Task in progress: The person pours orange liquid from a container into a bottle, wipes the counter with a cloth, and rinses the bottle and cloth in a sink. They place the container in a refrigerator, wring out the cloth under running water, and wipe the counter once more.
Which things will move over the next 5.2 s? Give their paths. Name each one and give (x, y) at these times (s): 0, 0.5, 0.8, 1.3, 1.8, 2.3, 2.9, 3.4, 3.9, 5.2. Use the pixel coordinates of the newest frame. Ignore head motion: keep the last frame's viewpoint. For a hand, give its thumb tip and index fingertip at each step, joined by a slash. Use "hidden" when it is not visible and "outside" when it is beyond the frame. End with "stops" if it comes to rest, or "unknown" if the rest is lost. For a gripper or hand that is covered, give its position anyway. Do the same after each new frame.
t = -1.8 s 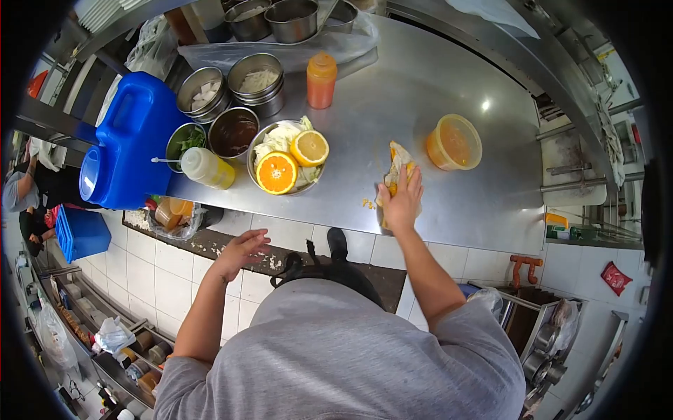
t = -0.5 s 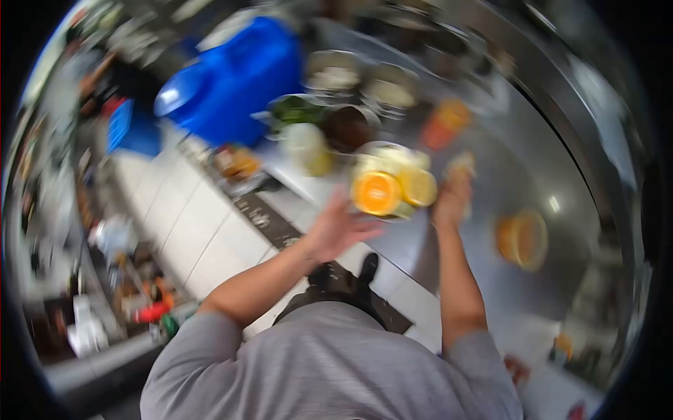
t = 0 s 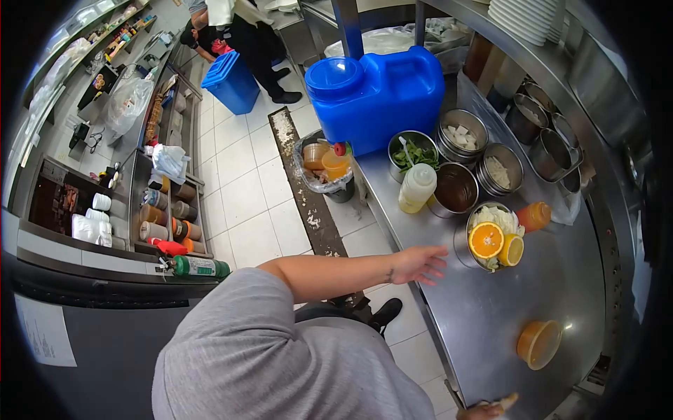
stained white cloth: (496, 405) (448, 273) (434, 256) outside (513, 375) outside (538, 264) outside (519, 347) (221, 379)
round plastic container of orange liquid: (539, 343) (539, 343) (539, 343) (539, 343) (540, 342) (527, 332) (498, 330) (519, 303) (535, 283) outside
left hand: (442, 243)/(446, 253) (381, 249)/(394, 258) (400, 267)/(410, 275) (502, 330)/(496, 328) (546, 332)/(540, 329) (528, 324)/(527, 319) (488, 335)/(494, 320) (512, 306)/(512, 295) (528, 288)/(525, 278) outside
right hand: (500, 391)/(507, 381) (431, 281)/(448, 269) (423, 276)/(432, 260) outside (511, 378)/(523, 375) outside (525, 280)/(536, 265) outside (514, 349)/(529, 340) (223, 390)/(225, 389)

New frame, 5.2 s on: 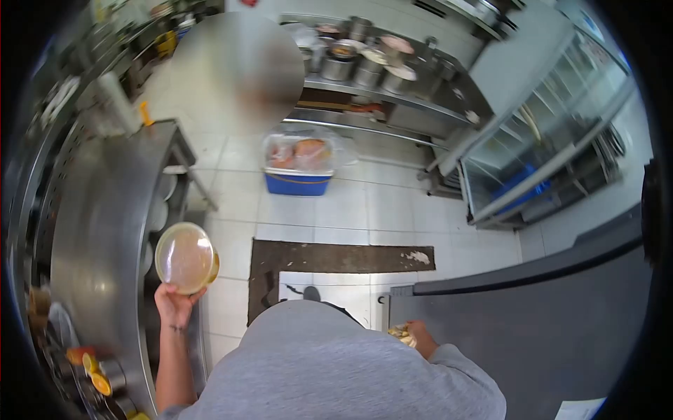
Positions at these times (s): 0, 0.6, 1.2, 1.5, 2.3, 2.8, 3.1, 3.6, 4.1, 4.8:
stained white cloth: (402, 336) (448, 225) (487, 248) (500, 244) hidden hidden hidden (523, 205) (531, 225) (537, 228)
round plastic container of orange liquid: (187, 258) (388, 131) (532, 204) (555, 218) (562, 215) (566, 201) (560, 186) (548, 157) (557, 105) (540, 90)
glass refrigerator door: (547, 136) (547, 136) (547, 136) (547, 136) (547, 136) (574, 142) (563, 135) stops
left hand: (174, 288)/(181, 267) (378, 129)/(379, 129) (526, 188)/(525, 198) (552, 204)/(549, 211) (561, 207)/(559, 207) (568, 196)/(561, 192) (566, 185)/(558, 179) (560, 164)/(553, 160) (569, 110)/(562, 107) (550, 150)/(549, 143)
right hand: (407, 322)/(405, 321) (452, 222)/(452, 215) (492, 246)/(491, 243) (505, 243)/(504, 239) (536, 227)/(538, 228) (528, 191)/(526, 190) (520, 191)/(517, 190) (524, 206)/(523, 205) (531, 222)/(529, 220) (538, 223)/(537, 226)

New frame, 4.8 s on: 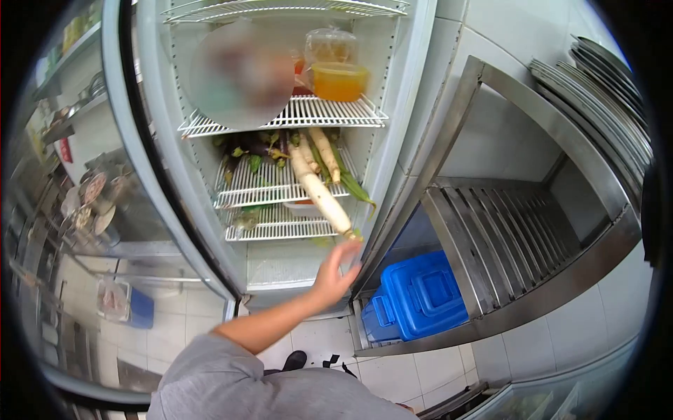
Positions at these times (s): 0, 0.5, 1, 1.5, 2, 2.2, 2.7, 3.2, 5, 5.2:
stained white cloth: (413, 396) (433, 391) (398, 387) (360, 380) (269, 331) (184, 298) (170, 182) (166, 195) (155, 175) (162, 185)
glass refrigerator door: (100, 220) (82, 258) (94, 280) (317, 190) (295, 160) (295, 160) hidden hidden hidden hidden
left hand: (353, 269)/(347, 244) (201, 408)/(185, 401) (218, 417)/(223, 415) (261, 386)/(261, 380) (177, 386)/(178, 383) (132, 338)/(133, 333) (114, 284)/(115, 281) (130, 220)/(132, 217) (159, 172)/(162, 170) (160, 172)/(165, 175)
right hand: (393, 405)/(393, 407) (431, 392)/(432, 391) (410, 403)/(414, 403) (363, 375)/(358, 373) (265, 329)/(258, 321) (184, 290)/(181, 283) (170, 180)/(168, 173) (168, 186)/(168, 184) (149, 173)/(153, 172) (157, 171)/(161, 170)

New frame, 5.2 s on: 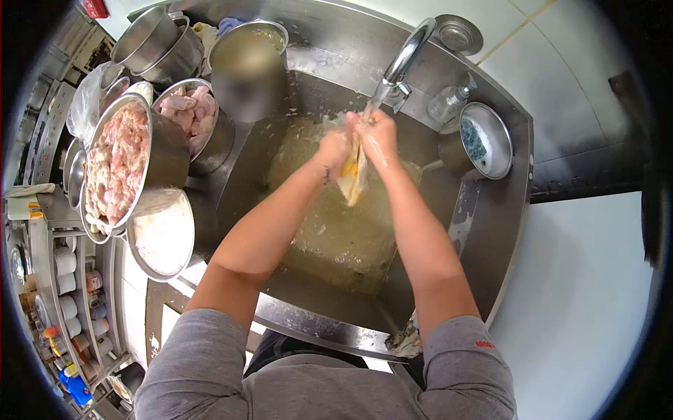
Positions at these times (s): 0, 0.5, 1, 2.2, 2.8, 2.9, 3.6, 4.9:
stained white cloth: (352, 168) (341, 131) (344, 158) (352, 134) (354, 149) (343, 145) (348, 137) (357, 140)
left hand: (351, 121)/(359, 131) (339, 108)/(353, 117) (342, 130)/(345, 139) (345, 113)/(353, 118) (348, 128)/(340, 131) (332, 129)/(322, 112) (339, 122)/(355, 127) (368, 144)/(364, 139)
right hand: (347, 118)/(358, 120) (330, 128)/(344, 127) (355, 149)/(357, 142) (356, 124)/(352, 118) (353, 120)/(343, 128) (342, 133)/(344, 134) (368, 119)/(358, 118) (376, 128)/(368, 132)

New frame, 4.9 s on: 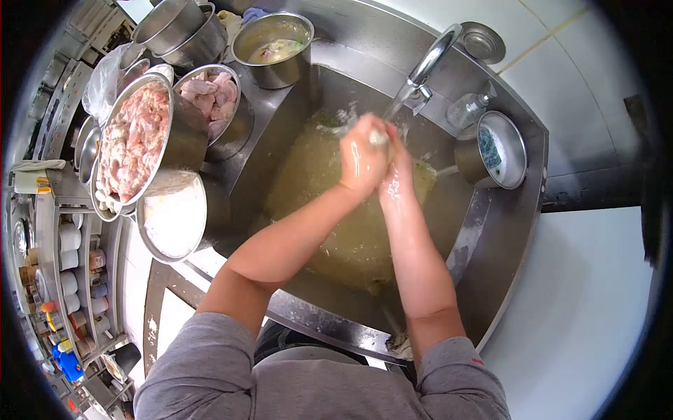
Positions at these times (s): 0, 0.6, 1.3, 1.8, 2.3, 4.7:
stained white cloth: (377, 138) (371, 152) (366, 164) (354, 170) (357, 170) hidden
left hand: (388, 143)/(384, 137) (365, 257)/(368, 254) (379, 144)/(376, 132) (366, 151)/(364, 146) (363, 153)/(366, 145) (308, 316)/(318, 301)
right hand: (396, 128)/(389, 131) (339, 223)/(350, 217) (395, 115)/(394, 106) (355, 125)/(355, 133) (372, 121)/(369, 119) (370, 260)/(368, 232)

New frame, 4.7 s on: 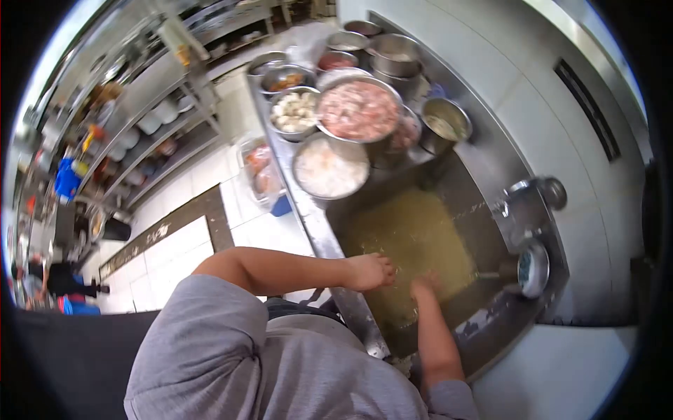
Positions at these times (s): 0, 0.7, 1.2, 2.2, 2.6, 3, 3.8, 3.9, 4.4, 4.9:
stained white cloth: hidden (157, 251) (210, 221) (120, 91) (161, 88) (115, 123) (105, 135) (103, 136) (93, 149) (93, 152)
left hand: (374, 288)/(386, 283) (152, 269)/(151, 240) (104, 264)/(110, 264) (137, 276)/(141, 281) (111, 182)/(114, 186) (113, 187)/(116, 192) (88, 188)/(90, 189) (87, 190)/(89, 191) (83, 157)/(85, 158) (85, 150)/(85, 152)
right hand: (411, 294)/(421, 277) (166, 216)/(173, 215) (198, 203)/(202, 206) (119, 92)/(122, 84) (155, 88)/(163, 79) (111, 126)/(113, 120) (103, 133)/(104, 130) (101, 134)/(102, 130) (93, 154)/(91, 153) (90, 157)/(89, 155)

